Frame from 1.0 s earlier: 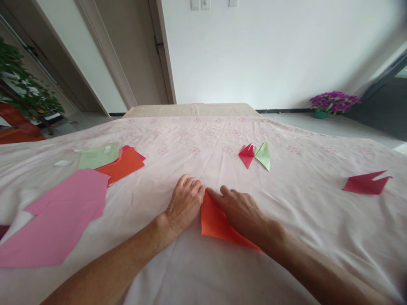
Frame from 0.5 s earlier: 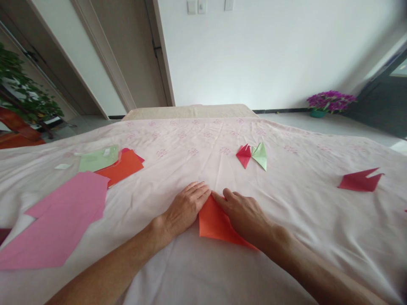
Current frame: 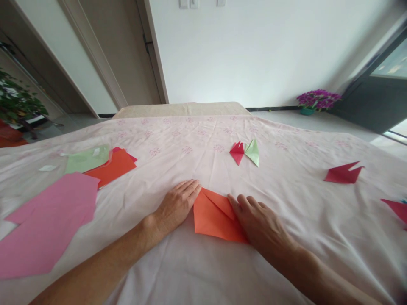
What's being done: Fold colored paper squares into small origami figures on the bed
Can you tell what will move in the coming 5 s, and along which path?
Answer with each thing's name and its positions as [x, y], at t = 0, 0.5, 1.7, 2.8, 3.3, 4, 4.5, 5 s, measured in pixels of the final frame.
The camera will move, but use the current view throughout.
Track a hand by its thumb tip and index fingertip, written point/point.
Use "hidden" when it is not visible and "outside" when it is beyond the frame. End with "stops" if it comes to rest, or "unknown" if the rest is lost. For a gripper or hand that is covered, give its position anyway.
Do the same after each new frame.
creased orange origami paper: [218, 217] [218, 210] [231, 191] [231, 191] [231, 192] stops
left hand: [193, 196]/[202, 187] [192, 197]/[197, 190] [196, 191]/[200, 189] [200, 193]/[202, 193] [201, 193]/[202, 193] [202, 190]/[201, 192] stops
right hand: [244, 212]/[230, 201] [242, 239]/[223, 207] [242, 206]/[238, 210] [240, 201]/[246, 214] [240, 200]/[251, 211] [242, 199]/[251, 208] [242, 204]/[249, 211] [242, 198]/[248, 211]

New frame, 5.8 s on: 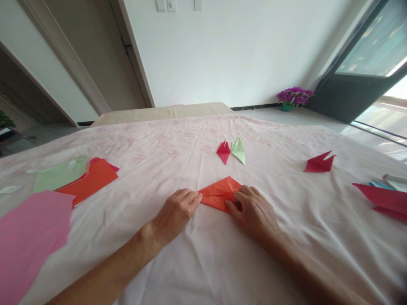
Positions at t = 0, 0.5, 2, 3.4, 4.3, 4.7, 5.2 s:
creased orange origami paper: [222, 194] [222, 194] [214, 208] [158, 229] [176, 234] [176, 234] [163, 269]
left hand: [195, 203]/[204, 198] [195, 211]/[204, 197] [158, 232]/[167, 209] [133, 229]/[126, 207] [122, 247]/[117, 216] [135, 250]/[126, 214] [137, 247]/[105, 217]
right hand: [231, 201]/[239, 210] [236, 199]/[233, 192] [234, 230]/[224, 212] [194, 241]/[192, 206] [210, 218]/[206, 222] [212, 219]/[206, 220] [201, 282]/[181, 285]

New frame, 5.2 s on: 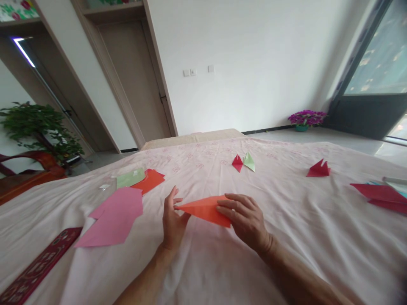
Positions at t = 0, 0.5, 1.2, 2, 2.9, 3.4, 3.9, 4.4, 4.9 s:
creased orange origami paper: [207, 210] [199, 223] [198, 225] [217, 219] [219, 204] stops
left hand: [191, 205]/[176, 188] [189, 204]/[187, 191] [180, 216]/[186, 211] [206, 242]/[214, 212] [201, 206]/[200, 212] [202, 207]/[198, 211] [201, 205]/[197, 210] stops
right hand: [228, 212]/[218, 209] [210, 240]/[203, 236] [220, 214]/[202, 204] [235, 223]/[221, 213] [235, 204]/[243, 215] [237, 210]/[242, 213] [239, 209]/[226, 200] [238, 209]/[223, 196] [238, 209]/[225, 196]

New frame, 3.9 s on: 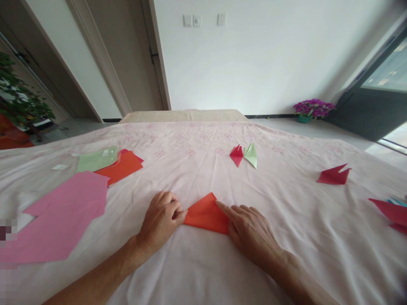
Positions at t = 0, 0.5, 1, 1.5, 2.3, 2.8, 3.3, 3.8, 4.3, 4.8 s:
creased orange origami paper: [207, 215] [207, 215] [206, 214] [206, 214] [203, 213] [206, 214] [209, 217] [198, 232] [207, 237] [208, 233]
left hand: [184, 211]/[177, 218] [181, 209]/[177, 217] [182, 209]/[176, 217] [182, 209]/[177, 217] [187, 237]/[203, 226] [171, 242]/[191, 225] [180, 228]/[180, 199] [169, 206]/[169, 181] [184, 241]/[200, 234] [192, 240]/[201, 233]
right hand: [234, 223]/[218, 206] [232, 222]/[214, 200] [232, 222]/[216, 200] [232, 221]/[217, 200] [226, 220]/[209, 206] [230, 246]/[214, 236] [233, 233]/[235, 202] [226, 229]/[215, 211] [220, 228]/[220, 204] [221, 227]/[219, 203]

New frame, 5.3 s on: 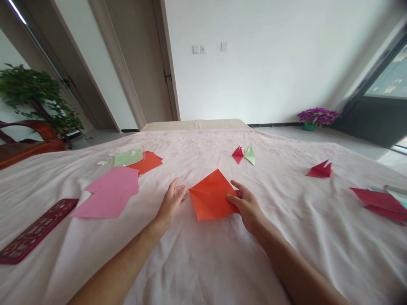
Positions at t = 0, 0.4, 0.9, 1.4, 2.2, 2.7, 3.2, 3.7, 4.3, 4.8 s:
creased orange origami paper: [212, 197] [214, 193] [210, 193] [208, 198] [207, 200] [207, 204] [206, 210] [209, 205] [211, 205] [212, 204]
left hand: [186, 187]/[178, 178] [192, 189]/[179, 181] [199, 186]/[195, 178] [198, 186]/[196, 179] [200, 187]/[196, 175] [208, 192]/[205, 183] [213, 198]/[210, 180] [189, 205]/[202, 205] [199, 215]/[206, 220] [206, 215]/[209, 214]
right hand: [227, 193]/[231, 182] [229, 193]/[235, 179] [234, 193]/[231, 179] [230, 203]/[218, 197] [224, 200]/[216, 198] [221, 198]/[215, 180] [219, 200]/[211, 194] [226, 195]/[222, 197] [226, 192]/[221, 194] [223, 194]/[217, 195]

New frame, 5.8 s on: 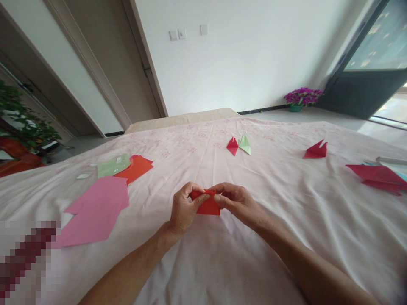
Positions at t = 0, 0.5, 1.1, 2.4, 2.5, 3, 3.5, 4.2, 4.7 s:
creased orange origami paper: [207, 202] [213, 196] [216, 194] [205, 188] [200, 185] [196, 181] [202, 184] [206, 186] [206, 187]
left hand: [209, 193]/[205, 195] [204, 198]/[199, 189] [210, 211]/[204, 192] [197, 186]/[197, 181] [194, 185]/[195, 181] [197, 187]/[198, 186] [203, 192]/[206, 192] [204, 193]/[208, 194] [206, 194]/[208, 198]
right hand: [213, 197]/[208, 195] [218, 187]/[220, 189] [222, 185]/[223, 187] [219, 185]/[212, 171] [215, 194]/[217, 167] [209, 203]/[201, 195] [211, 200]/[205, 196] [212, 196]/[211, 185] [213, 196]/[214, 179]

